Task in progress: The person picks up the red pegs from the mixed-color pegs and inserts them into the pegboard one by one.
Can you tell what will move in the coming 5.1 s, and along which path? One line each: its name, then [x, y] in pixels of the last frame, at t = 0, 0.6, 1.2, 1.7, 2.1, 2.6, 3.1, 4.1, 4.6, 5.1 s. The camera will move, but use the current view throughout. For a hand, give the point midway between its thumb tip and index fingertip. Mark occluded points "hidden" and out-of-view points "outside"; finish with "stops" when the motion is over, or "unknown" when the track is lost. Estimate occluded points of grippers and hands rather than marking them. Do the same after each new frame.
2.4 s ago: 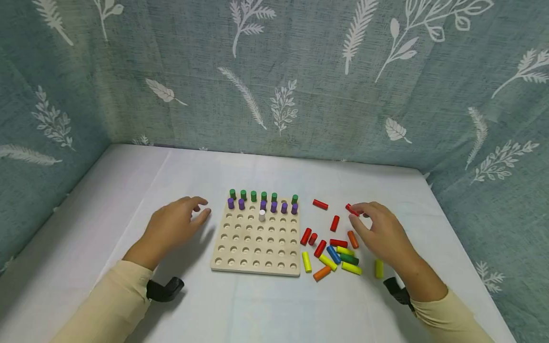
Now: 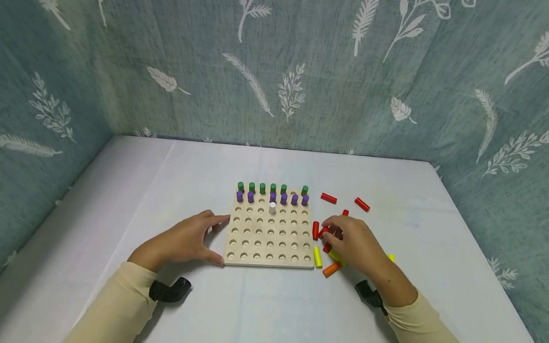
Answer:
wooden pegboard: [271, 230] [275, 227] [276, 224] [266, 216] stops
red peg: [323, 232] [326, 225] [324, 224] [319, 225] [316, 226] [299, 229] [261, 236] [248, 229] [249, 226] [249, 224]
left hand: [222, 239] [227, 236] [233, 236] stops
right hand: [313, 233] [316, 226] [315, 223] [310, 225] [308, 225] [289, 229] [251, 235] [238, 227] stops

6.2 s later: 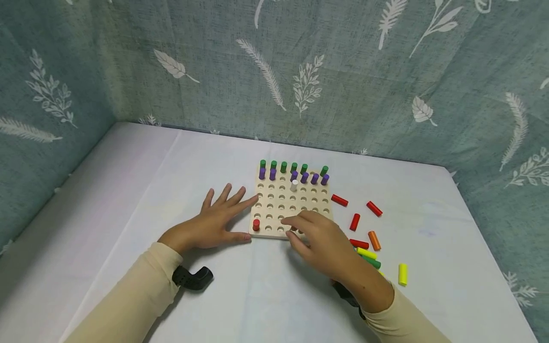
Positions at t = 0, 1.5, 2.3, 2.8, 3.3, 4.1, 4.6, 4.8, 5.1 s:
red peg: [337, 235] [337, 235] [337, 235] [339, 234] [340, 231] [341, 220] [336, 222] [332, 223] [327, 225]
right hand: [277, 229] [328, 213] [328, 227] [326, 228] [326, 231] [326, 222] [322, 219] [319, 220] [313, 221]

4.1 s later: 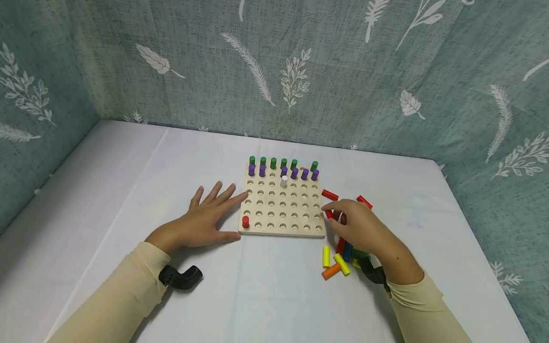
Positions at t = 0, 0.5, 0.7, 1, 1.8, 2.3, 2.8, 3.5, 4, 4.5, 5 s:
red peg: [329, 215] [324, 217] [321, 218] [315, 220] [296, 224] [273, 217] [259, 221] stops
right hand: [316, 218] [312, 215] [308, 216] [302, 217] [283, 222] [261, 215] [250, 220] stops

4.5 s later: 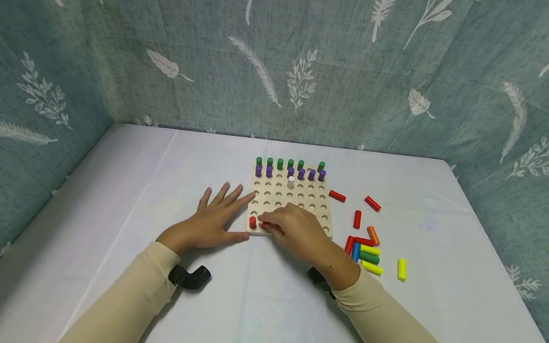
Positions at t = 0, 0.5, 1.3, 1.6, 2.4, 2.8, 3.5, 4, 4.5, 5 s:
right hand: [257, 224] [257, 221] [277, 199] [286, 193] [318, 192] [323, 194] [327, 200] [324, 207] stops

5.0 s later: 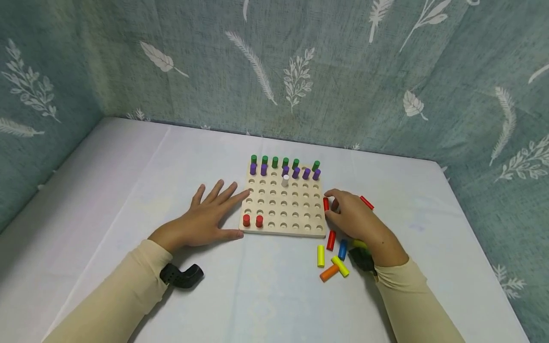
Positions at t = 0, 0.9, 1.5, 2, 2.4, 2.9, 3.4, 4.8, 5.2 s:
red peg: [326, 204] [330, 205] [329, 200] [325, 198] [319, 199] [310, 204] [298, 209] [276, 218] [274, 220]
right hand: [316, 204] [317, 207] [316, 201] [313, 198] [307, 198] [298, 203] [291, 208] [268, 220] [266, 221]

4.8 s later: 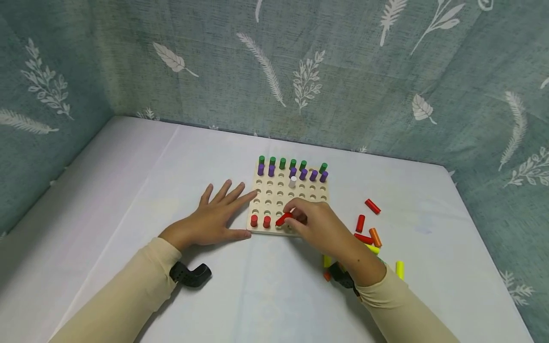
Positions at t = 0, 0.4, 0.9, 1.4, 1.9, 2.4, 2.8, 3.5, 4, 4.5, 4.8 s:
right hand: [276, 220] [274, 221] [271, 222] [269, 223] [276, 226] [298, 221] [317, 213] [336, 207] [347, 208] [353, 210] [351, 212]

